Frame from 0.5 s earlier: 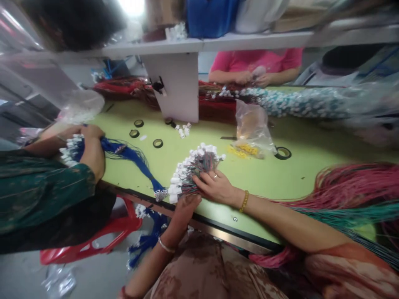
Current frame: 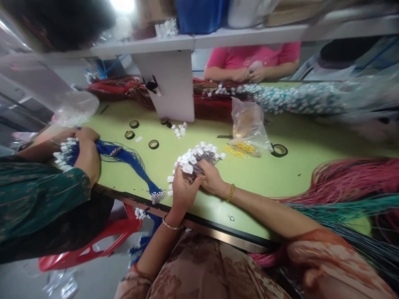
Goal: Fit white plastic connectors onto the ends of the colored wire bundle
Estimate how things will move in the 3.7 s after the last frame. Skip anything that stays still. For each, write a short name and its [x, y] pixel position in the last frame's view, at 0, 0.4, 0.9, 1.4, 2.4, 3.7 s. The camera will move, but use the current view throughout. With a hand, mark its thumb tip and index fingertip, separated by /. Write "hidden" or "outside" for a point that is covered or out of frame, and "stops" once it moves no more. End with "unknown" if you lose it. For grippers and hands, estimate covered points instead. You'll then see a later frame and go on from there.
red, green and black wire bundle with white connectors: [197, 163] [209, 167] [210, 167] [206, 159] stops
left hand: [203, 175]/[191, 168] [206, 165]/[201, 159] [204, 163]/[203, 159] [212, 172]/[204, 166] [205, 172]/[203, 167] [205, 172]/[201, 167]
right hand: [194, 173]/[193, 172] [234, 164]/[231, 165] [233, 158]/[235, 162] [219, 163]/[217, 162] [215, 167]/[213, 168] [215, 168]/[217, 166]

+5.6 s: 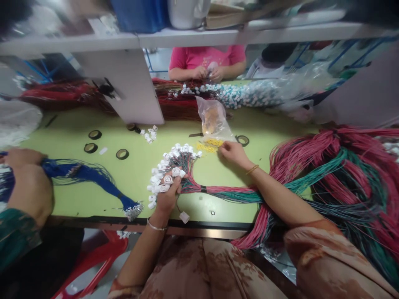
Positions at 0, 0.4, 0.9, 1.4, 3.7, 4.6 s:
right hand: [220, 150]/[220, 152] [194, 165]/[194, 164] [189, 173]/[188, 176] [190, 176]/[186, 174] [191, 173]/[190, 171] [206, 156]/[205, 158]

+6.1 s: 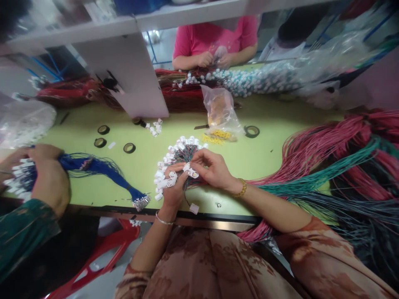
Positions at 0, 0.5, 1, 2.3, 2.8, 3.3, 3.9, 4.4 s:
left hand: [187, 171]/[184, 170] [186, 170]/[183, 170] [181, 169]/[183, 170] [188, 163]/[188, 154] [187, 164]/[187, 156] [191, 168]/[187, 162] [190, 167]/[186, 163] unknown
right hand: [191, 165]/[192, 164] [193, 169]/[187, 165] [189, 179]/[189, 177] [207, 148]/[208, 151] [197, 154]/[197, 152] [195, 160]/[192, 163] [193, 170]/[184, 167] [207, 149]/[206, 151]

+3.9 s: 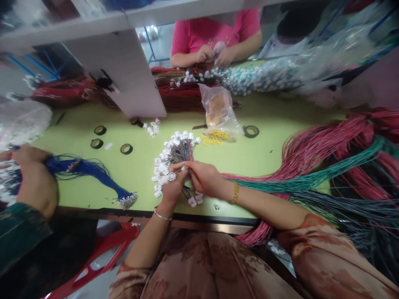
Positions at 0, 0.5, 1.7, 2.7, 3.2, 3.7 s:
right hand: [190, 172]/[181, 170] [205, 149]/[204, 152] [192, 158]/[192, 157] [189, 173]/[178, 168] [207, 145]/[206, 147] [194, 147]/[195, 146]

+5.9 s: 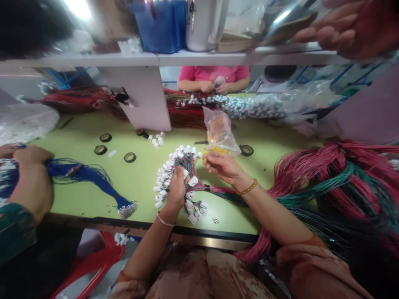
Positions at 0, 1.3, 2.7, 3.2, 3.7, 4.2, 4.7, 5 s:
left hand: [178, 165]/[184, 177] [191, 172]/[191, 175] [189, 184]/[181, 173] [192, 169]/[197, 170] [194, 171]/[194, 164] [196, 175]/[195, 167] stops
right hand: [205, 160]/[205, 160] [197, 178]/[189, 172] [182, 187]/[180, 185] [219, 161]/[218, 161] [219, 154]/[220, 157] [205, 165]/[204, 164] [205, 171]/[198, 174] [203, 172]/[201, 173]

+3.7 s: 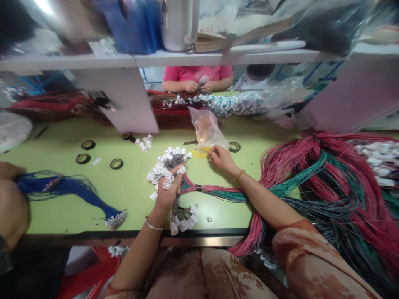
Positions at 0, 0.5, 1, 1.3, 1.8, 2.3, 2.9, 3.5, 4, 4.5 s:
left hand: [183, 173]/[183, 166] [186, 176]/[185, 168] [187, 178]/[186, 170] [186, 178]/[185, 171] [186, 176]/[187, 173] [179, 173]/[181, 174] [188, 181]/[187, 172] [190, 184]/[187, 178] stops
right hand: [209, 153]/[209, 156] [193, 166]/[193, 165] [193, 172]/[187, 176] [192, 173]/[190, 174] [201, 164]/[197, 163] [213, 156]/[214, 158] [200, 163]/[199, 162] [197, 165]/[199, 163] [199, 167]/[199, 164] [202, 163]/[201, 159]

